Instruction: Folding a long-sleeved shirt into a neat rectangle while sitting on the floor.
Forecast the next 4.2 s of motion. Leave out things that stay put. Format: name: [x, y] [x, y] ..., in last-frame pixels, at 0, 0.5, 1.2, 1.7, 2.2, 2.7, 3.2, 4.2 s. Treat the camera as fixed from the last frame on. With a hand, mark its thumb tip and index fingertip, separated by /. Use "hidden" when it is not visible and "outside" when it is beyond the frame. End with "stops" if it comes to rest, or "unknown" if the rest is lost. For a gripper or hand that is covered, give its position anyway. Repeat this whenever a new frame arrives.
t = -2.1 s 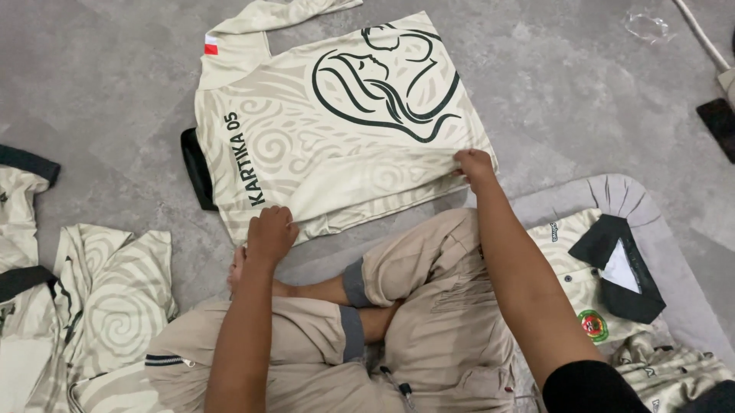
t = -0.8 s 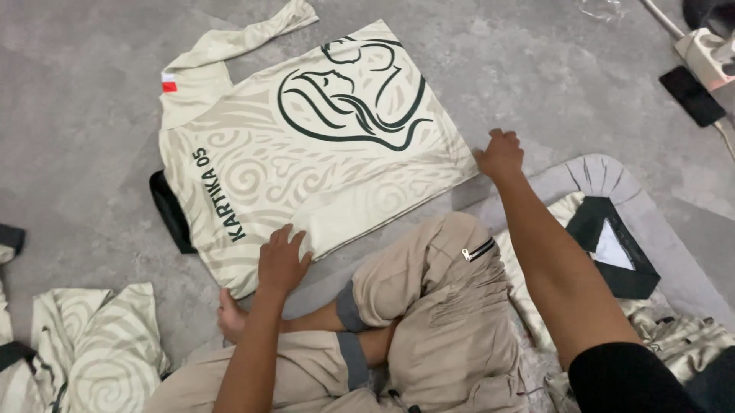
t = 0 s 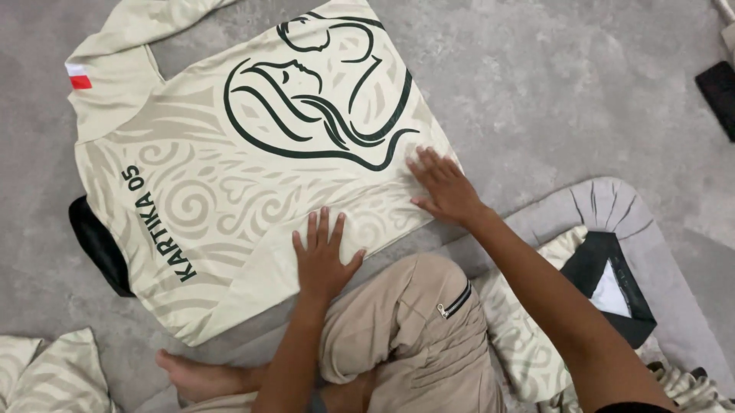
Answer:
cream long-sleeved shirt with mother-and-child print: [253, 163] [246, 177] [271, 181] [264, 183] [255, 187] [244, 160] [231, 157] [227, 155]
left hand: [365, 251]/[343, 214] [352, 258]/[326, 220] [191, 288]/[179, 271] [196, 302]/[181, 292] [195, 256]/[166, 240] [205, 244]/[169, 227] [205, 241]/[164, 222] [196, 237]/[159, 218]
right hand: [411, 201]/[409, 161] [339, 213]/[335, 179] [283, 275]/[278, 256] [291, 280]/[284, 257] [247, 241]/[234, 216] [165, 194]/[147, 167] [103, 172]/[79, 149] [93, 210]/[79, 211]

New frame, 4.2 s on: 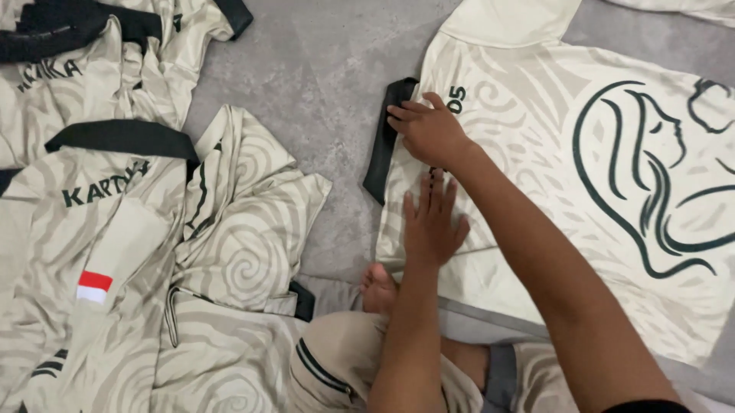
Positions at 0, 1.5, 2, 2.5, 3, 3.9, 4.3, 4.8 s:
cream long-sleeved shirt with mother-and-child print: [577, 186] [584, 211] [546, 185] [553, 200] [564, 204] [573, 213] [583, 200] [534, 222]
left hand: [462, 216]/[452, 180] [390, 195]/[370, 181] [517, 285]/[500, 250] [501, 282]/[488, 249] [501, 286]/[478, 242] [507, 298]/[482, 240] [520, 231]/[496, 201] [596, 98]/[589, 92]
right hand: [408, 132]/[393, 123] [499, 210]/[500, 182] [708, 300]/[721, 298] [702, 313]/[712, 314] [691, 347]/[711, 342] [685, 361]/[696, 358] outside outside

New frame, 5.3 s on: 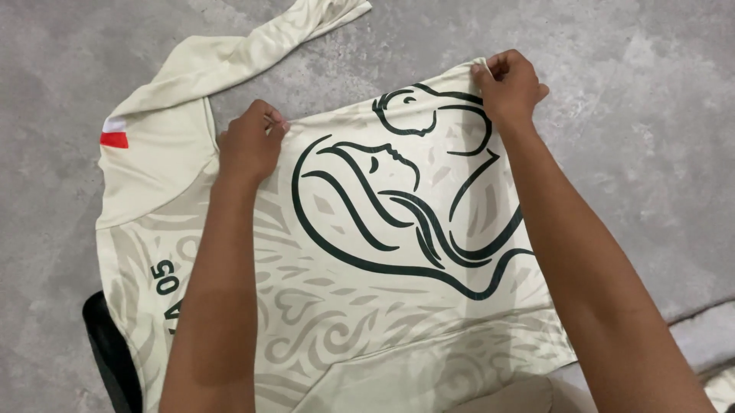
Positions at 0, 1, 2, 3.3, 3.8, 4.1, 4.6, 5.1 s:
cream long-sleeved shirt with mother-and-child print: [322, 273] [321, 273] [327, 254] [314, 237] [310, 240] [310, 235] [315, 240] [315, 242]
left hand: [283, 128]/[276, 126] [361, 184]/[331, 117] [365, 383]/[348, 370] [347, 352]/[343, 348] [352, 358]/[344, 357] [345, 356]/[341, 353] [349, 364]/[343, 359] [340, 357]/[339, 356]
right hand: [476, 68]/[485, 69] [438, 118]/[449, 77] [422, 346]/[416, 326] [422, 325]/[422, 304] [424, 310]/[418, 303] [423, 308]/[418, 301] [426, 311]/[418, 308] [423, 315]/[419, 313]

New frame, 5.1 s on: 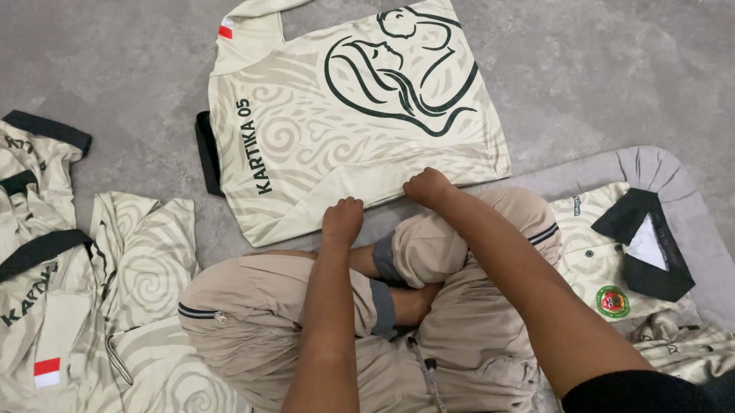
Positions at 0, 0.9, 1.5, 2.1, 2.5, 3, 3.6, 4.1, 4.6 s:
cream long-sleeved shirt with mother-and-child print: [345, 118] [350, 112] [354, 125] [335, 117] [337, 117] [327, 109] [328, 112] [338, 110] [341, 138]
left hand: [353, 213]/[353, 214] [340, 218]/[337, 214] [253, 233]/[247, 242] [228, 191]/[224, 198] [220, 164]/[231, 173] [231, 167]/[226, 165] [220, 164]/[219, 163] [247, 158]/[239, 147] [342, 205]/[339, 195]
right hand: [419, 189]/[417, 190] [436, 187]/[434, 189] [367, 209]/[364, 194] [292, 177]/[289, 169] [229, 124]/[221, 128] [225, 114]/[223, 117] [223, 106]/[217, 107] [223, 124]/[221, 101] [402, 185]/[398, 171]

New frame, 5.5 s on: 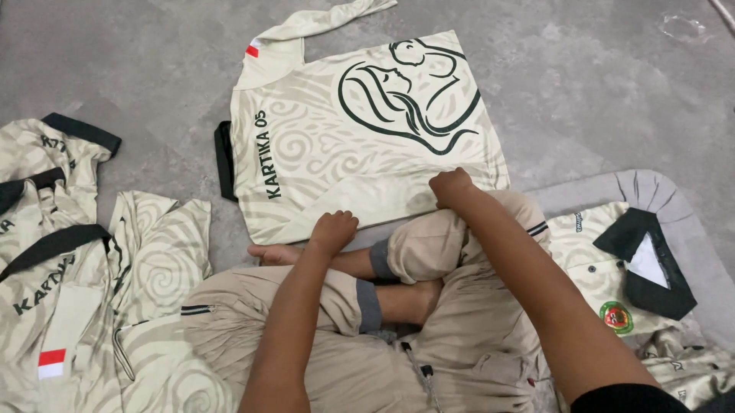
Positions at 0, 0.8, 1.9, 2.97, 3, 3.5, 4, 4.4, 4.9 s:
cream long-sleeved shirt with mother-and-child print: [356, 138] [347, 143] [347, 138] [351, 138] [351, 140] [348, 139] [344, 137] [342, 140] [340, 133]
left hand: [350, 230]/[348, 226] [342, 231]/[348, 221] [352, 215]/[349, 215] [325, 232]/[323, 223] [323, 232]/[321, 223] [317, 232]/[317, 223] [315, 224]/[309, 221] [311, 221]/[306, 218] [304, 222]/[300, 219]
right hand: [442, 205]/[440, 191] [425, 217]/[428, 210] [409, 217]/[410, 208] [423, 202]/[421, 203] [423, 202]/[422, 203] [428, 202]/[426, 204] [442, 188]/[441, 191] [434, 178]/[436, 173] [441, 188]/[442, 184]

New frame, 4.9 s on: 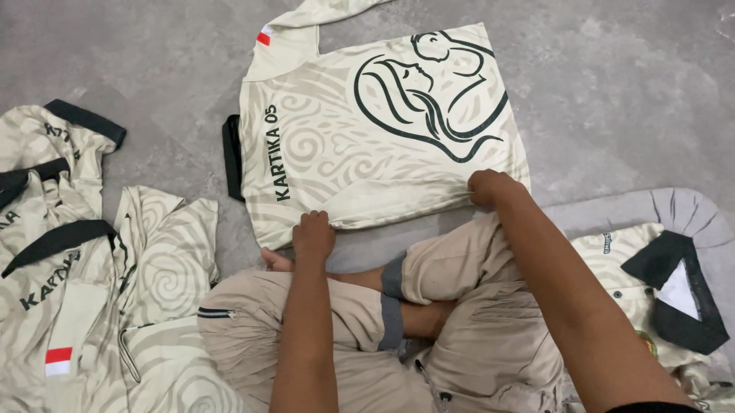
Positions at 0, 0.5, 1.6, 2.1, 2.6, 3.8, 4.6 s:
cream long-sleeved shirt with mother-and-child print: [371, 134] [372, 138] [376, 139] [381, 143] [382, 144] [368, 158] [374, 156]
left hand: [329, 227]/[324, 223] [328, 206]/[323, 210] [266, 225]/[258, 227] [273, 231]/[270, 228] [263, 233]/[261, 230] [313, 225]/[299, 201] [468, 172]/[461, 158]
right hand: [475, 198]/[475, 192] [475, 185]/[477, 181] [402, 204]/[399, 189] [418, 202]/[414, 198] [429, 211]/[424, 204] [517, 173]/[533, 165] [520, 180]/[524, 176]

